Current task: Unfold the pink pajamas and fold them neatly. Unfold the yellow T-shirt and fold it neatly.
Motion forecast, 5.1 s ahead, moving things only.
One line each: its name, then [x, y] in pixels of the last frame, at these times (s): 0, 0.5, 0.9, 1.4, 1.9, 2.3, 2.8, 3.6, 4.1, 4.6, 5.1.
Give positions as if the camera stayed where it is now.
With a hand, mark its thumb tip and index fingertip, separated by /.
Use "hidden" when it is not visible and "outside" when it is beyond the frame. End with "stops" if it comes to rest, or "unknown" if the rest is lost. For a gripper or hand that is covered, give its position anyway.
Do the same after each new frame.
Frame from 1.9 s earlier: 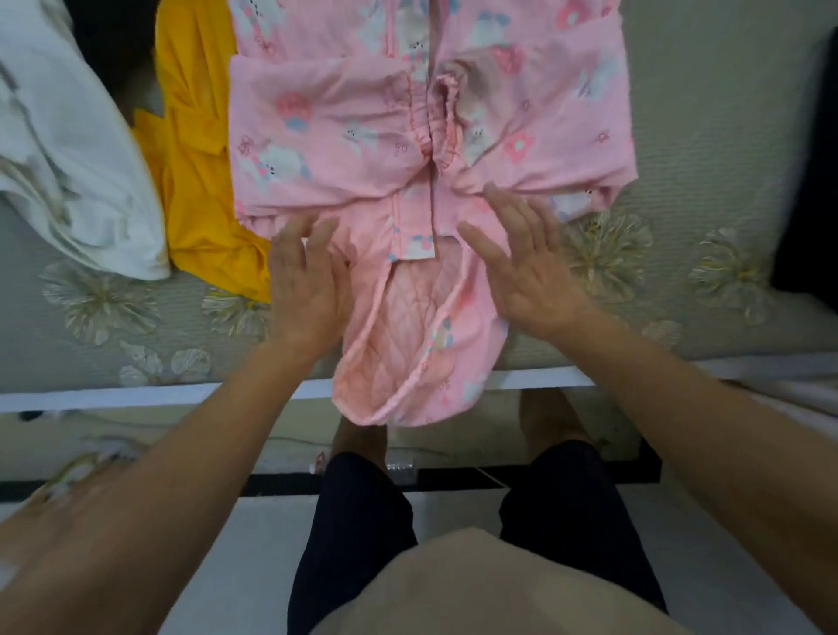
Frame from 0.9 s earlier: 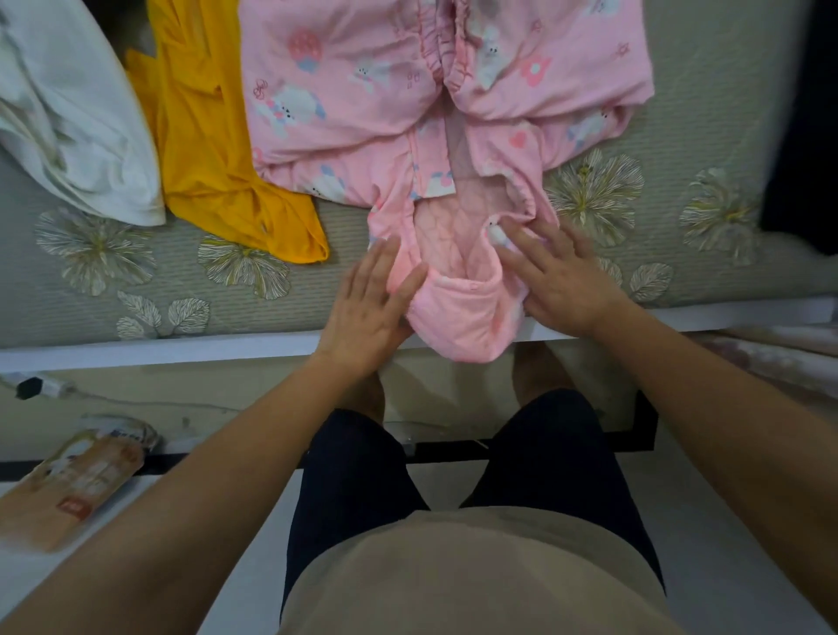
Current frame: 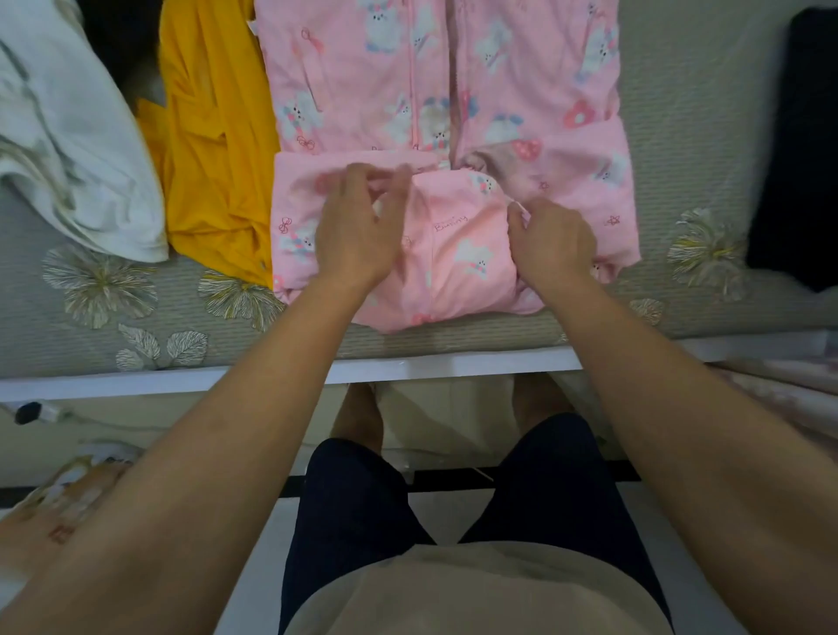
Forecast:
pink patterned pajamas: [448, 144] [449, 143] [451, 143] [464, 220] [444, 161] [454, 169] [452, 190] outside outside outside [825, 239]
left hand: [408, 176]/[380, 177] [438, 168]/[406, 149] [432, 166]/[453, 132] [446, 255]/[458, 242] [374, 109]/[357, 57] [381, 112]/[353, 85] [408, 116]/[353, 119] outside outside outside outside
right hand: [518, 201]/[527, 216] [536, 178]/[557, 173] [495, 248]/[456, 218] [486, 317]/[470, 281] [478, 120]/[483, 53] [475, 140]/[492, 59] [483, 144]/[527, 110] outside outside [816, 192]/outside [648, 122]/[718, 17]

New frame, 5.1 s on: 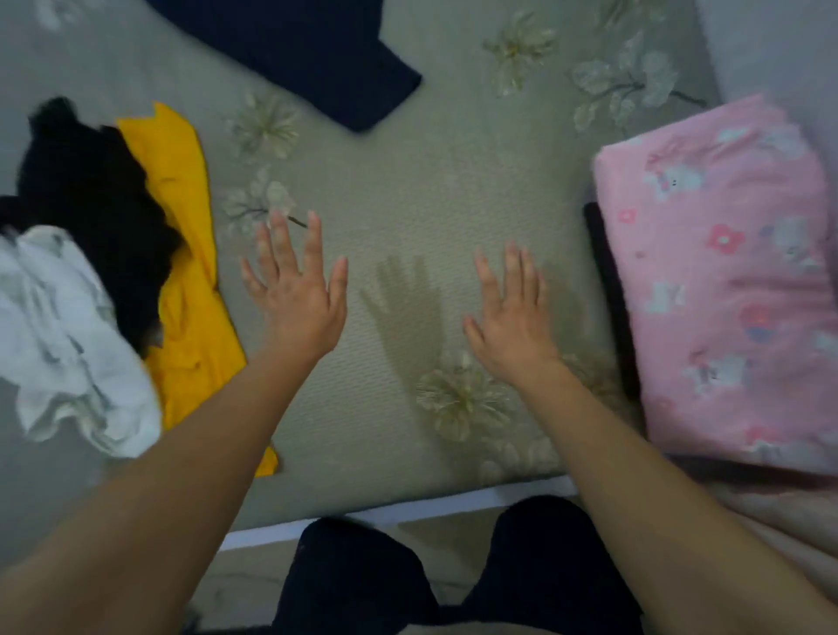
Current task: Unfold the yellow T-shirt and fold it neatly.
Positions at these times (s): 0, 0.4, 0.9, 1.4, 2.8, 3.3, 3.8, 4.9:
yellow T-shirt: [194, 295] [194, 295] [225, 335] [280, 309] outside outside [140, 343] [228, 287]
left hand: [340, 263]/[310, 223] [184, 386]/[143, 349] [136, 412]/[131, 387] [240, 412]/[228, 407] unknown
right hand: [467, 317]/[485, 250] [271, 333]/[235, 289] [230, 329]/[248, 324] [406, 331]/[428, 316] unknown

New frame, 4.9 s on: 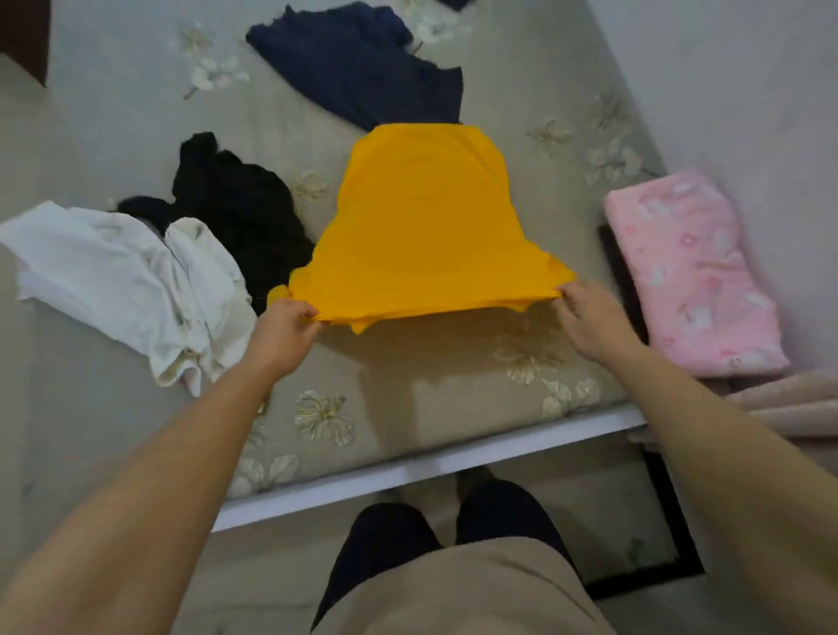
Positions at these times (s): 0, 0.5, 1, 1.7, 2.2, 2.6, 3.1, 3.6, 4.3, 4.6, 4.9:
yellow T-shirt: [426, 236] [431, 317] [431, 308] [475, 272] [424, 302] [436, 298] [401, 306] [408, 295] [429, 325] [427, 325] [417, 328]
left hand: [321, 323]/[316, 328] [345, 433]/[339, 434] [393, 387]/[391, 375] [557, 304]/[564, 301] [439, 306]/[456, 304] [297, 327]/[293, 322] [281, 375]/[283, 371] [322, 380]/[326, 377] [360, 445]/[380, 407] [358, 421]/[372, 408] [345, 456]/[358, 448]
right hand: [559, 303]/[560, 305] [527, 425]/[533, 426] [569, 380]/[574, 367] [596, 353]/[602, 351] [486, 395]/[488, 382] [381, 363]/[387, 359] [314, 316]/[314, 312] [369, 319]/[361, 315] [482, 451]/[481, 387] [501, 431]/[488, 401] [503, 462]/[493, 461]

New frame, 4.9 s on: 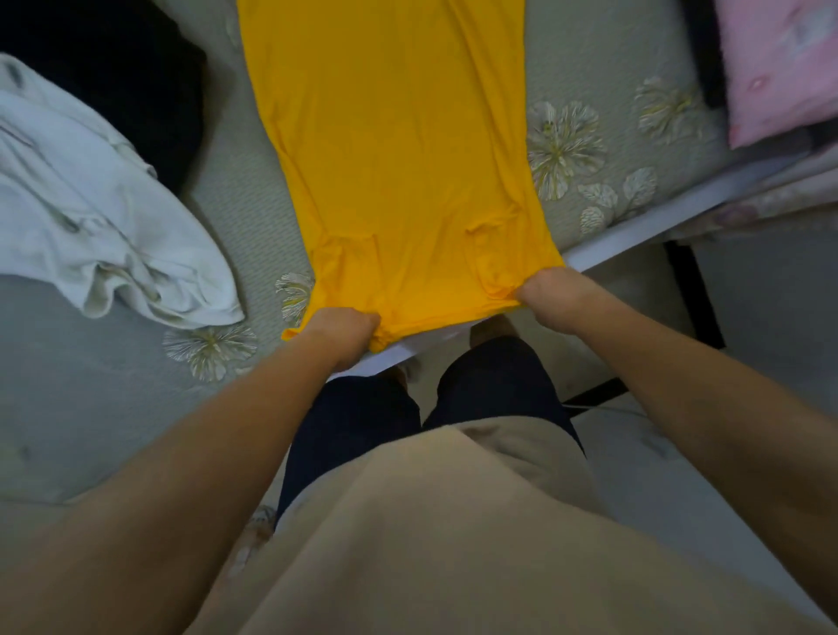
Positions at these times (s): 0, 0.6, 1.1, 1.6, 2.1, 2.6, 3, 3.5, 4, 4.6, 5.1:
yellow T-shirt: [399, 151] [402, 103] [394, 90] [392, 76] [384, 67] [390, 69] [359, 52] [313, 88] [319, 95] [290, 69] outside
left hand: [354, 339]/[367, 326] [278, 132]/[295, 143] outside [338, 59]/[305, 7] [533, 154]/[515, 133] [521, 151]/[530, 136] [445, 122]/[436, 95] [283, 180]/[268, 174] [293, 165]/[263, 172] [205, 123]/[206, 116] outside
right hand: [544, 300]/[530, 301] [526, 67]/[508, 69] outside [443, 42]/outside outside outside outside outside [249, 35]/[212, 44] outside outside

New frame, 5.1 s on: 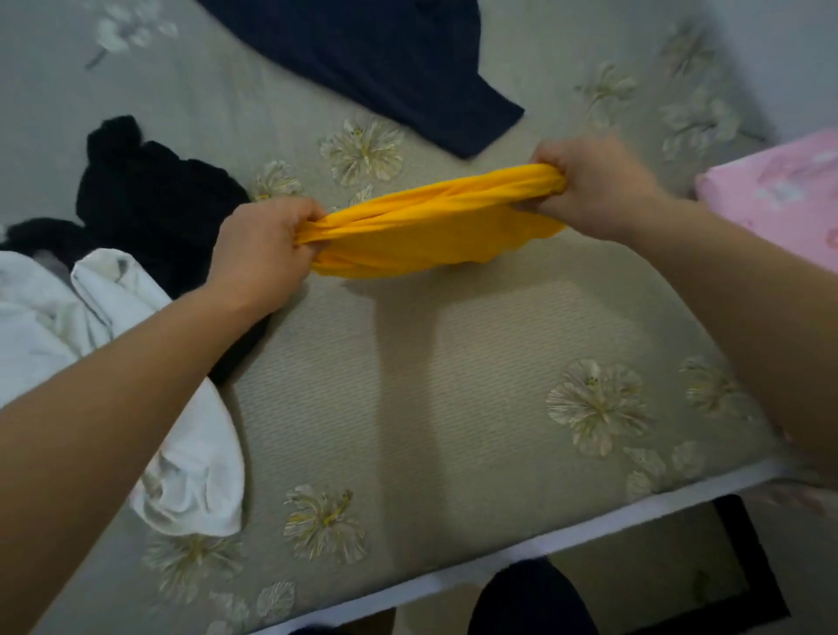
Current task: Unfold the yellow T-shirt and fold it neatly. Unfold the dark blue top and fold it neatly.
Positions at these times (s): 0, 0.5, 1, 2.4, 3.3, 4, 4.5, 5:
yellow T-shirt: [429, 225] outside outside outside stops
dark blue top: [380, 59] [380, 59] [380, 59] [380, 59] [380, 59] [416, 105] [412, 227] [411, 240]
left hand: [313, 236]/[328, 219] [687, 167]/[735, 158] outside [776, 204]/[776, 163] [406, 233]/[376, 202] [393, 225]/[375, 203] [419, 316]/[384, 305] [419, 372]/[404, 382]
right hand: [524, 206]/[537, 189] outside outside outside [472, 145]/[502, 113] [475, 225]/[481, 200] [448, 414]/[426, 391] [508, 309]/[505, 299]

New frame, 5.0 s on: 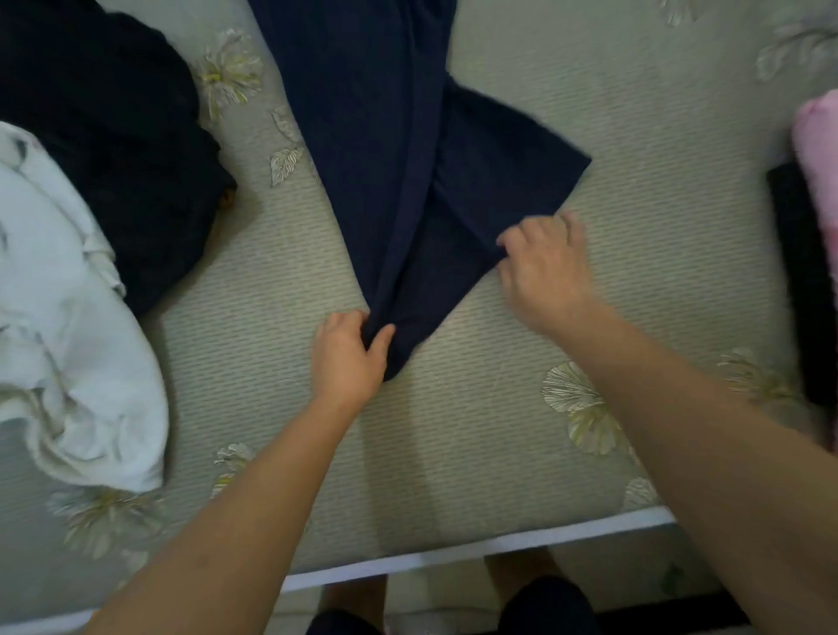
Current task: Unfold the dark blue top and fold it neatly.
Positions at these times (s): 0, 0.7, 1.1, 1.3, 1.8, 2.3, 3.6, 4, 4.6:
dark blue top: [399, 157] hidden hidden hidden hidden hidden hidden [586, 297] [483, 451]

